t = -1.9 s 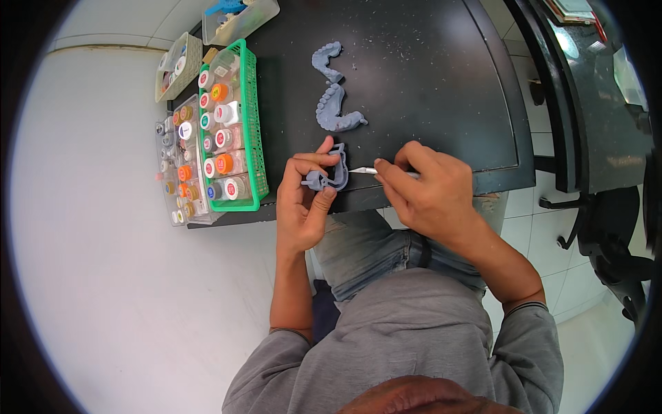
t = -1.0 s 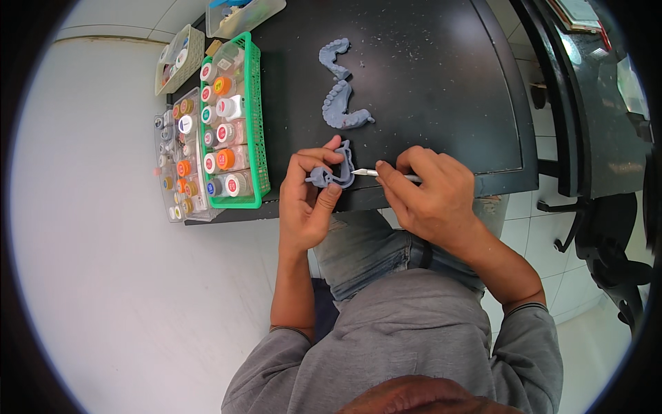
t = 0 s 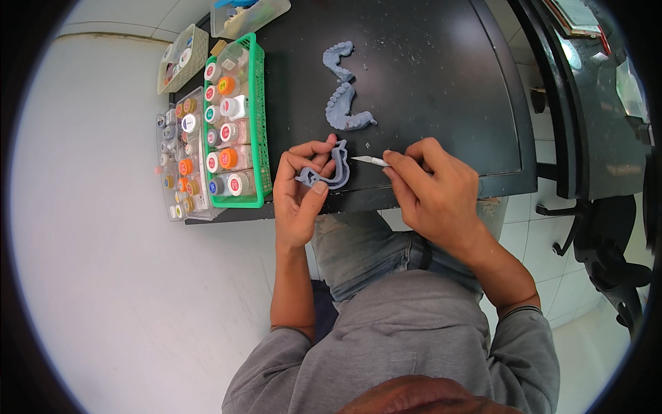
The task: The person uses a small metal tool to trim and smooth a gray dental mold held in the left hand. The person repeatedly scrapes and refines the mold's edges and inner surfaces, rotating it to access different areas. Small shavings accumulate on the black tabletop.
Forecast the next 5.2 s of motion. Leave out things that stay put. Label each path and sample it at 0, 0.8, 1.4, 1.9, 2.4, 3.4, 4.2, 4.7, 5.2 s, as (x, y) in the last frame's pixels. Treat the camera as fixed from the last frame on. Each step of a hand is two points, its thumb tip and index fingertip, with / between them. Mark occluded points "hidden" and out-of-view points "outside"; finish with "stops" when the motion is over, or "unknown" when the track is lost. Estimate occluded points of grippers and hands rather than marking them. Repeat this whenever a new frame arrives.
gray hollow dental mold: (331, 175) (349, 137) (343, 126) (340, 123) (339, 120) (345, 123) (324, 135) (213, 226) (207, 276)
small metal scalpel: (387, 164) (386, 131) (378, 121) (375, 117) (373, 114) (379, 119) (371, 124) (281, 221) (282, 288)
left hand: (326, 178)/(317, 165) (353, 146)/(345, 134) (349, 136)/(339, 125) (348, 132)/(337, 122) (347, 128)/(337, 118) (352, 132)/(342, 122) (326, 144)/(319, 132) (197, 224)/(203, 192) (210, 291)/(212, 288)
right hand: (392, 171)/(391, 157) (393, 138)/(388, 127) (381, 128)/(377, 116) (380, 124)/(376, 113) (376, 120)/(373, 109) (385, 126)/(380, 114) (378, 130)/(370, 119) (286, 224)/(284, 214) (286, 289)/(284, 281)

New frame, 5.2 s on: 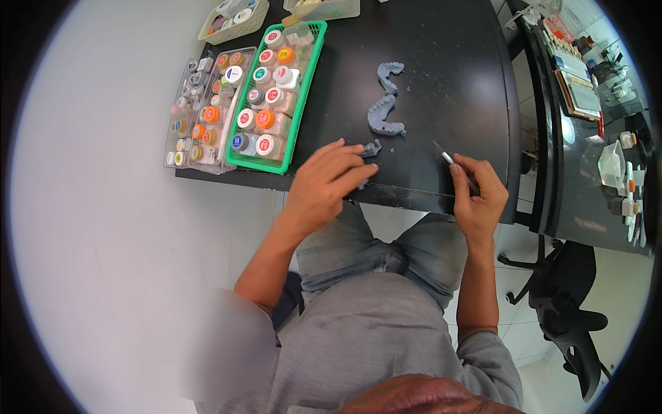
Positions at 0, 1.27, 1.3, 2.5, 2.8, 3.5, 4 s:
gray hollow dental mold: (368, 154) outside outside outside outside stops
small metal scalpel: (453, 165) hidden hidden outside outside outside outside
left hand: (346, 177)/(376, 164) outside outside outside outside outside outside

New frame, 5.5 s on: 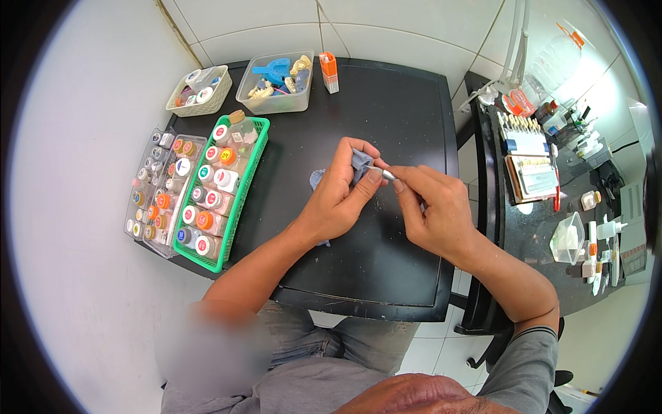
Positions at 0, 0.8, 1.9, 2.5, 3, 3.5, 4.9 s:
gray hollow dental mold: (361, 164) (366, 167) (366, 166) (369, 166) (375, 165) (377, 165) (442, 157)
small metal scalpel: (393, 178) (398, 182) (397, 182) (400, 182) (406, 181) (405, 181) (465, 176)
left hand: (379, 171)/(374, 156) (381, 171)/(375, 162) (381, 175)/(376, 159) (386, 172)/(377, 161) (390, 172)/(382, 158) (390, 173)/(383, 156) (453, 168)/(443, 146)
right hand: (399, 185)/(389, 171) (403, 190)/(395, 176) (402, 190)/(394, 177) (405, 191)/(398, 174) (411, 190)/(405, 175) (413, 191)/(405, 173) (473, 196)/(470, 167)

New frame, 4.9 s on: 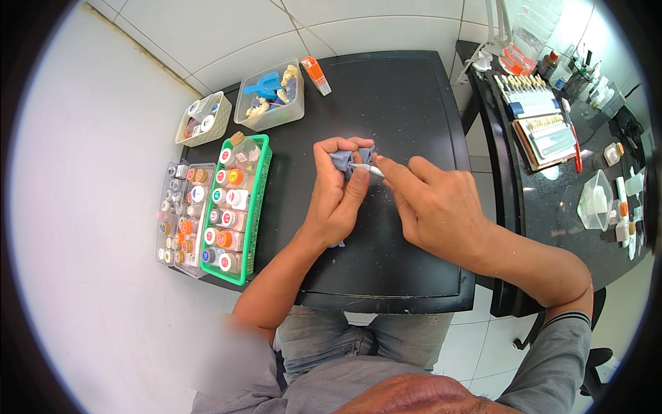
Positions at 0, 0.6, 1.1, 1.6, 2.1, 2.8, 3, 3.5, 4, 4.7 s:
small metal scalpel: (383, 174) (391, 177) (387, 179) (377, 178) (378, 181) (379, 184) (389, 171) (395, 153) (392, 157) (391, 149)
left hand: (365, 168)/(353, 146) (373, 170)/(361, 147) (372, 171)/(361, 150) (360, 173)/(348, 150) (365, 176)/(352, 151) (363, 175)/(352, 153) (362, 169)/(350, 139) (352, 153)/(341, 118) (359, 157)/(351, 129) (345, 157)/(339, 127)
right hand: (400, 194)/(386, 163) (405, 195)/(397, 172) (401, 196)/(394, 173) (389, 196)/(379, 170) (389, 199)/(381, 174) (390, 199)/(382, 179) (394, 182)/(388, 169) (402, 159)/(396, 155) (398, 163)/(391, 155) (394, 155)/(390, 150)

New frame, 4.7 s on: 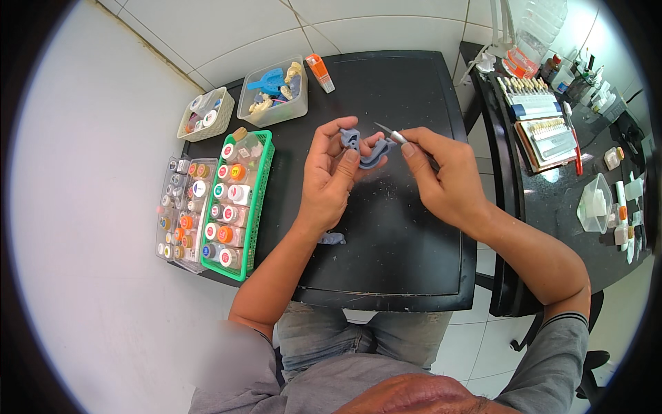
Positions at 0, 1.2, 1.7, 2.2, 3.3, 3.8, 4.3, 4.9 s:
gray hollow dental mold: (364, 152) (388, 170) (373, 170) (326, 152) (348, 154) (357, 155) (363, 158) (324, 134)
small metal scalpel: (403, 142) (414, 145) (404, 142) (363, 153) (376, 177) (381, 180) (385, 192) (401, 154)
left hand: (358, 149)/(351, 119) (368, 154)/(387, 141) (363, 158)/(381, 140) (307, 172)/(335, 130) (326, 161)/(357, 141) (342, 155)/(366, 147) (353, 160)/(370, 145) (347, 161)/(327, 100)
right hand: (406, 148)/(402, 143) (394, 169)/(395, 150) (383, 162)/(392, 146) (369, 157)/(360, 147) (376, 187)/(365, 169) (391, 192)/(378, 173) (397, 203)/(387, 188) (408, 172)/(400, 154)

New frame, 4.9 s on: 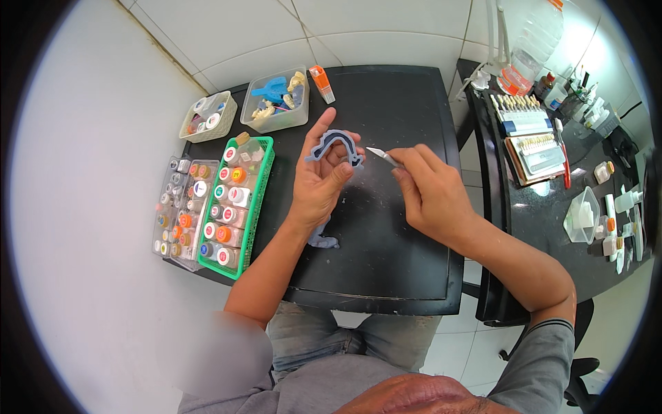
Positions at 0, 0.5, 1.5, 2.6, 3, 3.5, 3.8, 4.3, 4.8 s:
gray hollow dental mold: (335, 144) (325, 160) (339, 161) (345, 168) (348, 165) (353, 163) (355, 159) (361, 160) (366, 161)
small metal scalpel: (393, 161) (379, 166) (386, 174) (389, 171) (389, 167) (395, 166) (400, 169) (405, 169) (407, 171)
left hand: (353, 165)/(338, 117) (339, 152)/(341, 144) (357, 155)/(353, 145) (357, 165)/(354, 152) (364, 157)/(358, 154) (366, 161)/(367, 154) (372, 157)/(372, 156) (376, 155)/(376, 155) (381, 158)/(381, 160)
right hand: (397, 175)/(392, 161) (386, 177)/(385, 169) (389, 175)/(391, 186) (395, 177)/(387, 172) (400, 177)/(389, 160) (404, 175)/(397, 164) (407, 177)/(402, 170) (411, 178)/(407, 176) (418, 182)/(414, 176)

